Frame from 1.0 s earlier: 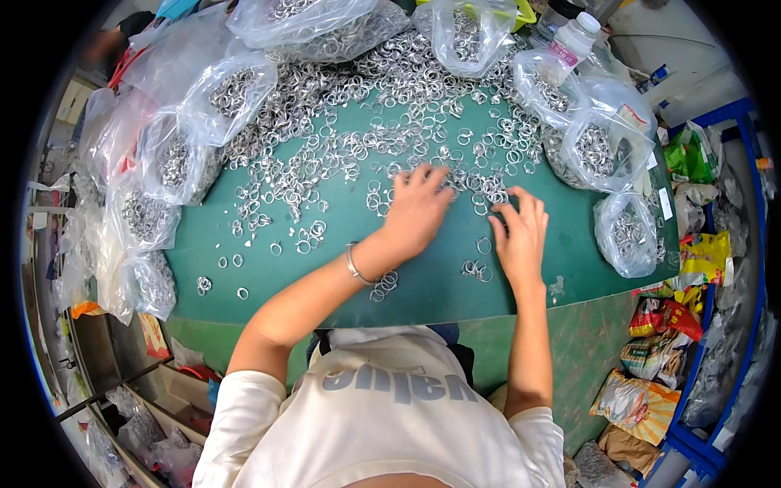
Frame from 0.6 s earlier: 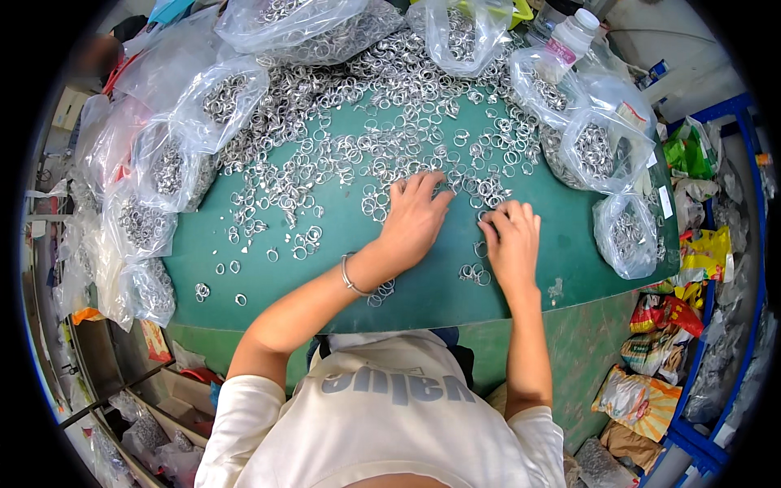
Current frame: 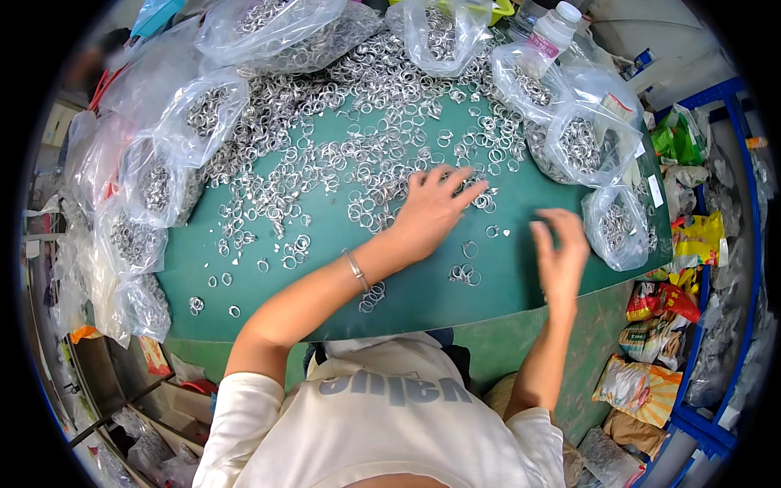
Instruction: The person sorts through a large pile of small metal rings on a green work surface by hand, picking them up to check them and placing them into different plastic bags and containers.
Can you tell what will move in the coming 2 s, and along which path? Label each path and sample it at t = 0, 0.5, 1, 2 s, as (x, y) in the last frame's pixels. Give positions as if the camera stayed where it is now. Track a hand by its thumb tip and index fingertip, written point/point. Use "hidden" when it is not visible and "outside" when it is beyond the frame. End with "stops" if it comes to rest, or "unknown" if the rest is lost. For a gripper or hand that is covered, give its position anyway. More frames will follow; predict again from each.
bunch of silver rings: (476, 190) (419, 170) (412, 172) (412, 172)
small silver ring: hidden hidden (391, 153) (438, 229)
left hand: (458, 213)/(479, 188) (417, 165)/(416, 143) (391, 166)/(402, 141) (428, 228)/(445, 217)
right hand: (544, 223)/(551, 211) (500, 233)/(507, 222) (497, 202)/(502, 190) (467, 189)/(470, 179)

